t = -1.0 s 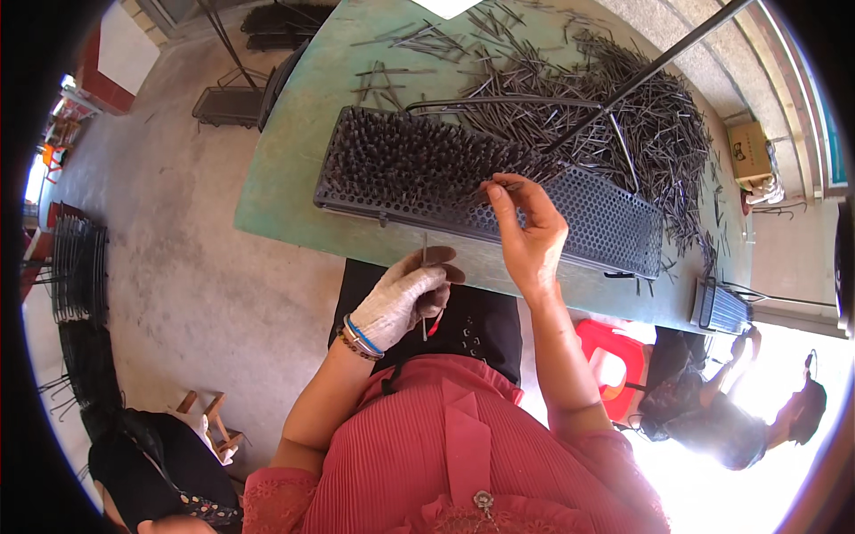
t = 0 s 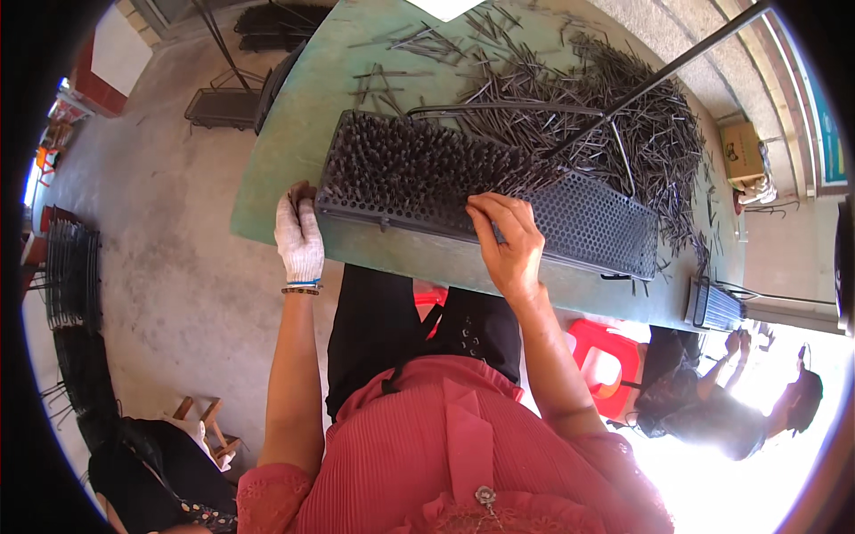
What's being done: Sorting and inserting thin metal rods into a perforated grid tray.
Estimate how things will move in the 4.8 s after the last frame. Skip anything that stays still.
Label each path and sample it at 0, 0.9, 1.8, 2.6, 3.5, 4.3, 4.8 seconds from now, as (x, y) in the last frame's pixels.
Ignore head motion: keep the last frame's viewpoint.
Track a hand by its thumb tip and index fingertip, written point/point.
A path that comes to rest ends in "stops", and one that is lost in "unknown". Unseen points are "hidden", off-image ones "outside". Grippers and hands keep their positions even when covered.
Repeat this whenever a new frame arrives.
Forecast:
thin dark metal rod: hidden (465, 283) (580, 223) (569, 170) hidden hidden hidden
left hand: (303, 199)/(299, 183) (465, 300)/(469, 305) (528, 262)/(536, 233) (514, 262)/(544, 228) (516, 264)/(542, 232) (526, 256)/(545, 232) (528, 278)/(550, 242)
right hand: (474, 211)/(476, 199) (478, 280)/(475, 272) (592, 225)/(592, 217) (578, 175)/(581, 165) (564, 185)/(576, 170) (574, 180)/(583, 164) (572, 186)/(575, 167)

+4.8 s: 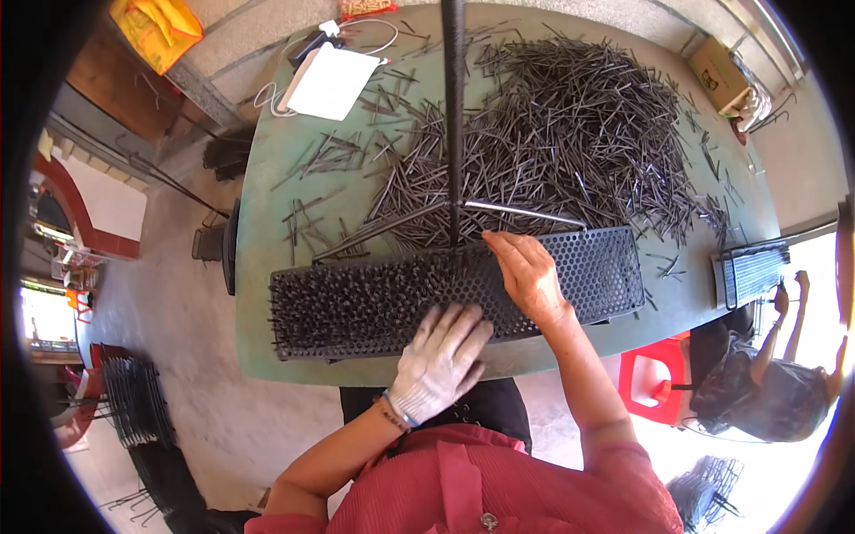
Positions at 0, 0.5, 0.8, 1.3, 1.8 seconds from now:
bunch of loose dark metal rods: (390, 101) (390, 101) (390, 101) (417, 120) (488, 127)
left hand: (478, 365)/(487, 327) (325, 224)/(314, 187) (367, 185)/(350, 141) (430, 140)/(384, 137) (501, 186)/(464, 127)
right hand: (500, 252)/(491, 235) (532, 249)/(525, 223) (664, 310)/(673, 301) (638, 313)/(645, 306) (635, 319)/(640, 313)

